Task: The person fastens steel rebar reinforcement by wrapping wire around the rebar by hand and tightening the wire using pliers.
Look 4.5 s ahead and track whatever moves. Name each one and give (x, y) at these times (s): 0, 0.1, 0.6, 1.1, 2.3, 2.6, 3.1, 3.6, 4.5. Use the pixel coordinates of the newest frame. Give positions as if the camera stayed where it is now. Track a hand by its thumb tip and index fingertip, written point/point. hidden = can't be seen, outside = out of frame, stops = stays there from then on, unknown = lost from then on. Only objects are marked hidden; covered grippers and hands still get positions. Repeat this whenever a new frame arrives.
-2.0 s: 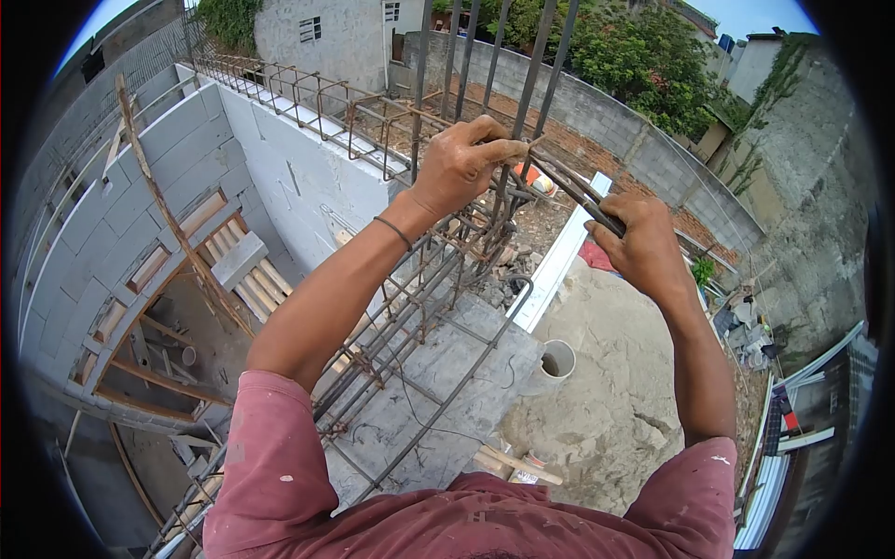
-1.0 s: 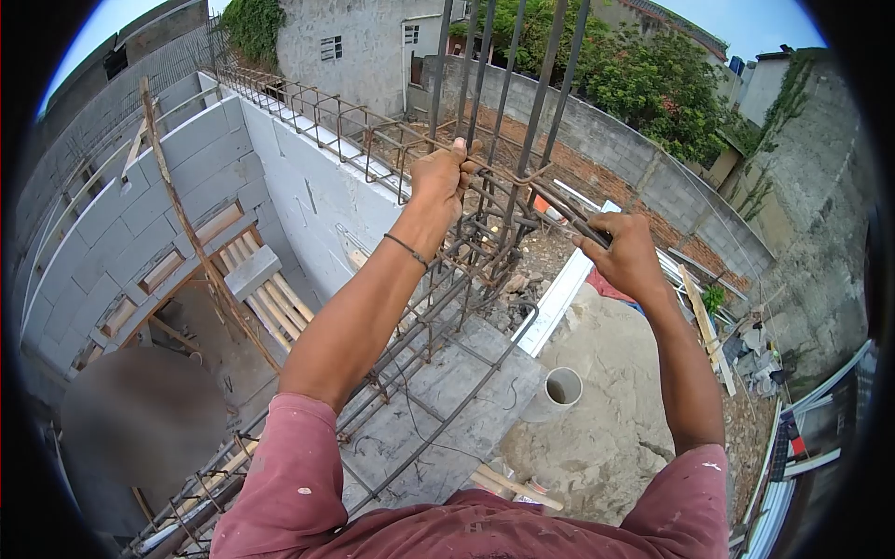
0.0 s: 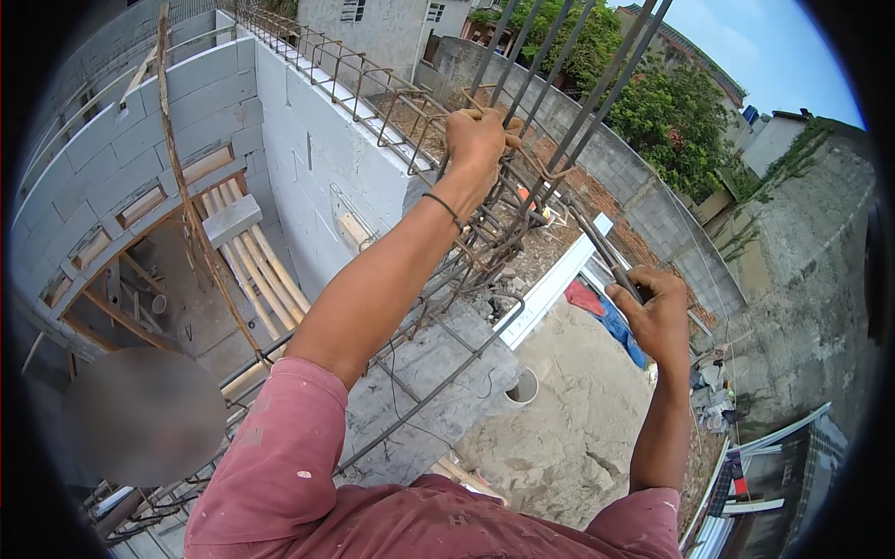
long steel pliers: (598, 245) (609, 246) (575, 115) (575, 141) (432, 362) (457, 360) stops
thin tie wire: (406, 422) (406, 422) (406, 422) (406, 422) (406, 422) (407, 393) (469, 440) (592, 372) (555, 200)
left hand: (496, 109)/(507, 119) (497, 111)/(506, 119) (489, 111)/(499, 120) (488, 116)/(496, 123) (466, 124)/(472, 121) (433, 193)/(431, 179) (375, 362)/(417, 330) (597, 363)/(609, 361) (519, 175)/(516, 174)
right hand: (613, 292)/(625, 294) (620, 283)/(630, 290) (586, 137)/(583, 140) (572, 148)/(567, 149) (445, 384)/(446, 365) (407, 412)/(402, 404) (505, 482)/(496, 476) (601, 391)/(590, 363) (578, 212)/(571, 204)

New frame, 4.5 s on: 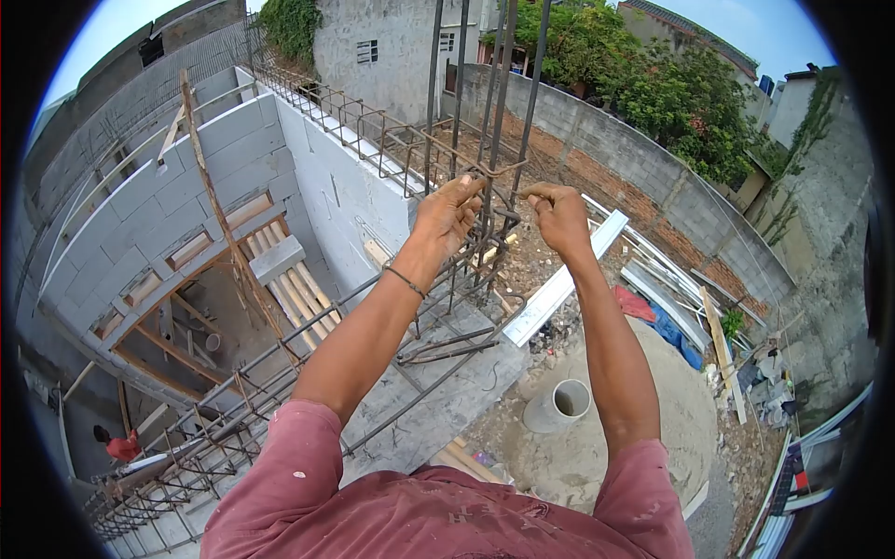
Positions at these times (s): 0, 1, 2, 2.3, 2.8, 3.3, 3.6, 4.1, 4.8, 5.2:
thin tie wire: (506, 193) (588, 352) (576, 397) (572, 401) (554, 415) (583, 401) (549, 458) (553, 462) (532, 450) (540, 436)
left hand: (468, 178)/(472, 179) (576, 308)/(580, 299) (546, 313)/(549, 315) (533, 316)/(533, 317) (523, 316)/(527, 317) (538, 332)/(537, 319) (570, 350)/(568, 337) (550, 330)/(551, 323) (544, 332)/(544, 327) (543, 346)/(538, 345)
right hand: (531, 200)/(525, 194) (597, 380)/(596, 370) (580, 434)/(576, 424) (580, 437)/(576, 426) (575, 446)/(572, 432) (611, 438)/(611, 432) (559, 464)/(558, 462) (584, 496)/(580, 502) (554, 492)/(550, 489) (552, 492)/(547, 492)

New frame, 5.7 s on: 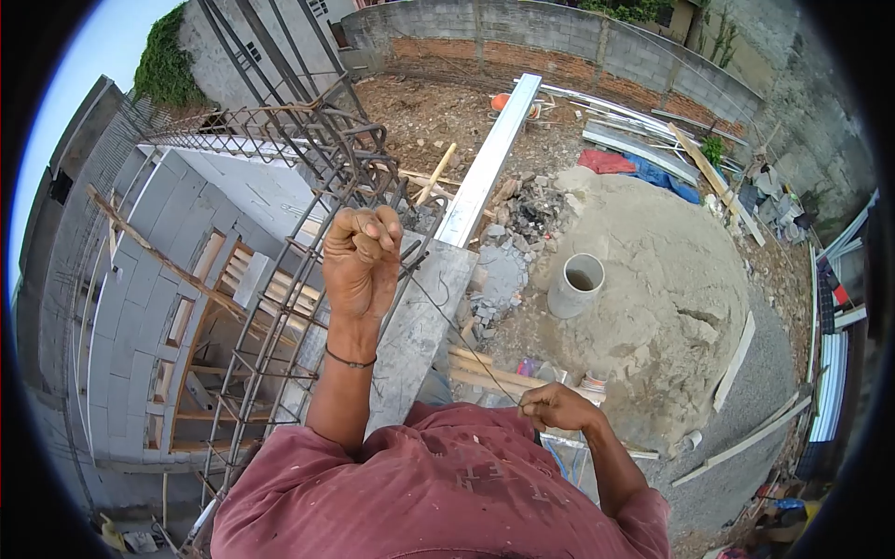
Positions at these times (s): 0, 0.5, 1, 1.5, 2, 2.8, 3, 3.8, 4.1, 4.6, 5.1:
thin tie wire: (475, 356) (366, 255) (327, 245) (399, 108) (366, 92) (314, 111) (316, 113) (289, 118) (300, 113) (307, 116) (318, 98)
left hand: (364, 240)/(369, 233) (289, 215)/(287, 218) (265, 245)/(264, 252) (275, 186)/(261, 161) (294, 143)/(300, 130) (286, 150)/(293, 132) (303, 127)/(310, 116) (281, 121)/(302, 117) (293, 114)/(302, 117) (304, 105)/(320, 102) (303, 102)/(320, 102)
right hand: (530, 409)/(526, 414) (393, 273)/(387, 264) (361, 247)/(353, 242) (409, 94)/(407, 88) (398, 79)/(401, 78) (326, 113)/(323, 109) (321, 110)/(317, 106) (296, 130)/(293, 115) (301, 129)/(306, 119) (299, 123)/(307, 125) (316, 97)/(322, 98)

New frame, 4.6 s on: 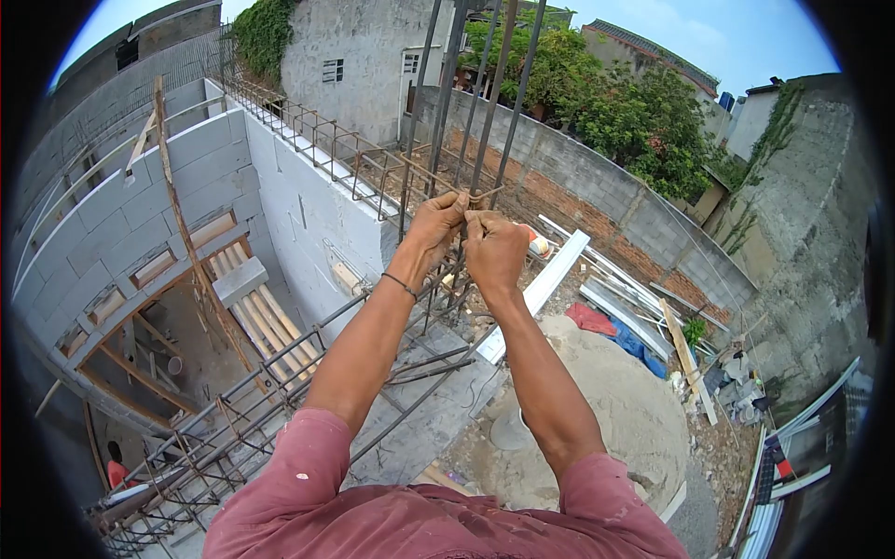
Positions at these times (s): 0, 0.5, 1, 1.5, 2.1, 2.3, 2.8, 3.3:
thin tie wire: (468, 207) (484, 198) (477, 195) (480, 190) (459, 189) (460, 190) (460, 195) (466, 197)
right hand: (470, 213)/(471, 218) (490, 199)/(491, 202) (480, 182)/(478, 183) (478, 186)/(476, 186) (451, 172)/(452, 163) (450, 176)/(451, 166) (454, 178)/(453, 172) (480, 211)/(476, 206)

